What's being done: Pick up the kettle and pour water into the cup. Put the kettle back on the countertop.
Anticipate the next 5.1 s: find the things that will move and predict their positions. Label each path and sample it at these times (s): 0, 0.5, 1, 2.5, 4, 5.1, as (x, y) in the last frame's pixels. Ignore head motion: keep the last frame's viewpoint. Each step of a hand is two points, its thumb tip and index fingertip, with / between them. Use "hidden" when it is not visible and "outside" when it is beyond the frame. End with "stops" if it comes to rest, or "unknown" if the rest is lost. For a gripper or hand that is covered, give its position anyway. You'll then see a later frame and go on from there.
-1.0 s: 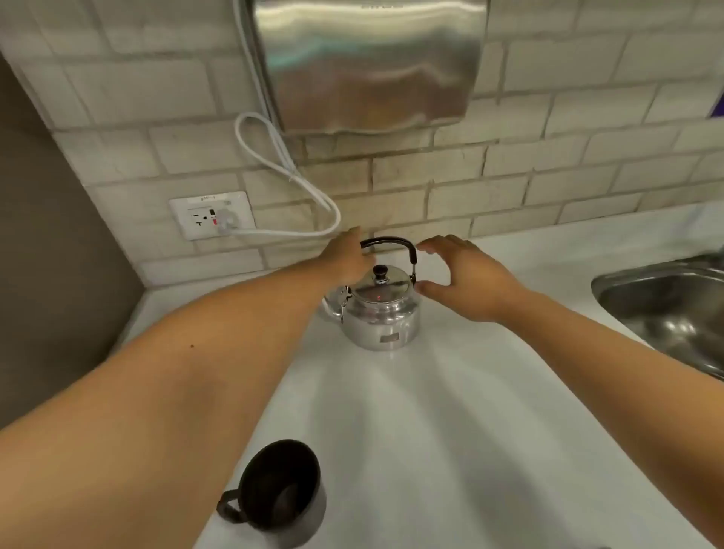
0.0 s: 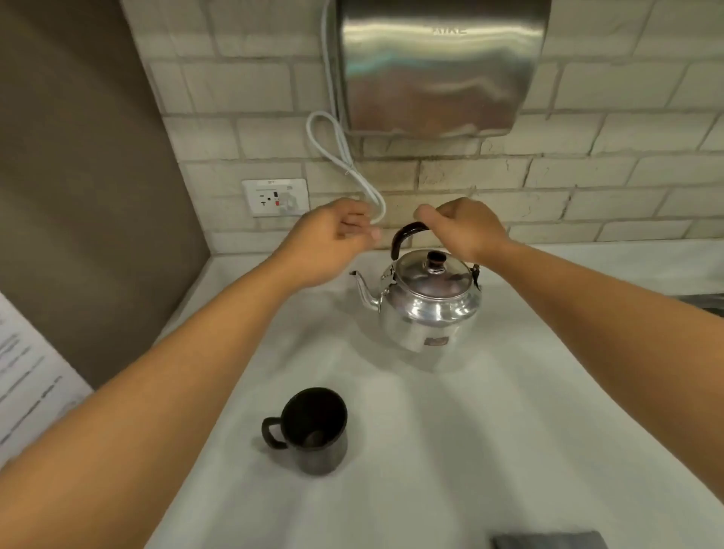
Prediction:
silver kettle with black handle: (431, 303) (448, 370) (438, 397) (438, 373) (425, 341) (419, 308)
left hand: (381, 230)/(376, 211) (264, 382)/(285, 413) (280, 395)/(286, 425) (281, 398)/(282, 429) (285, 350)/(278, 391) (414, 251)/(412, 250)
right hand: (416, 210)/(452, 231) (414, 260)/(456, 283) (369, 308)/(419, 318) (343, 307)/(394, 311) (403, 239)/(442, 253) (423, 234)/(428, 250)

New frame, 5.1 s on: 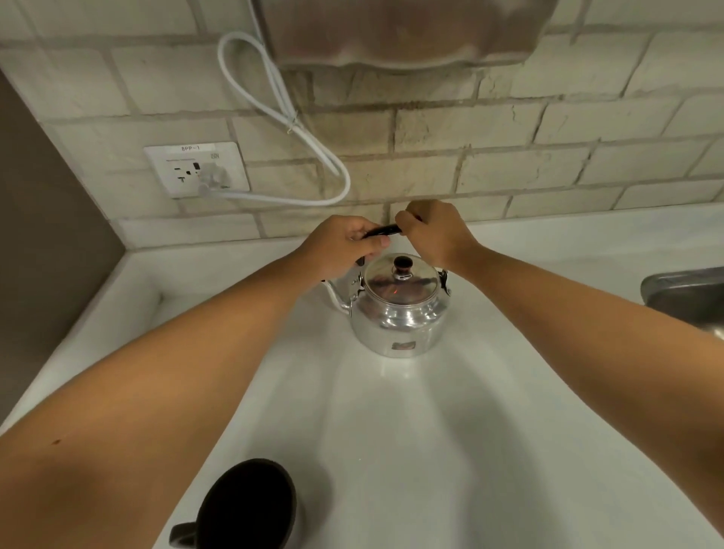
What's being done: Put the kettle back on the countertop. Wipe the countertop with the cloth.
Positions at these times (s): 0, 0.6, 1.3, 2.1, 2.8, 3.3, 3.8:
left hand: (389, 240)/(387, 236) (372, 238)/(369, 235) (354, 317)/(339, 295) outside outside outside outside
right hand: (401, 215)/(409, 237) (419, 223)/(415, 229) (451, 392)/(441, 377) outside outside/(361, 497) outside outside

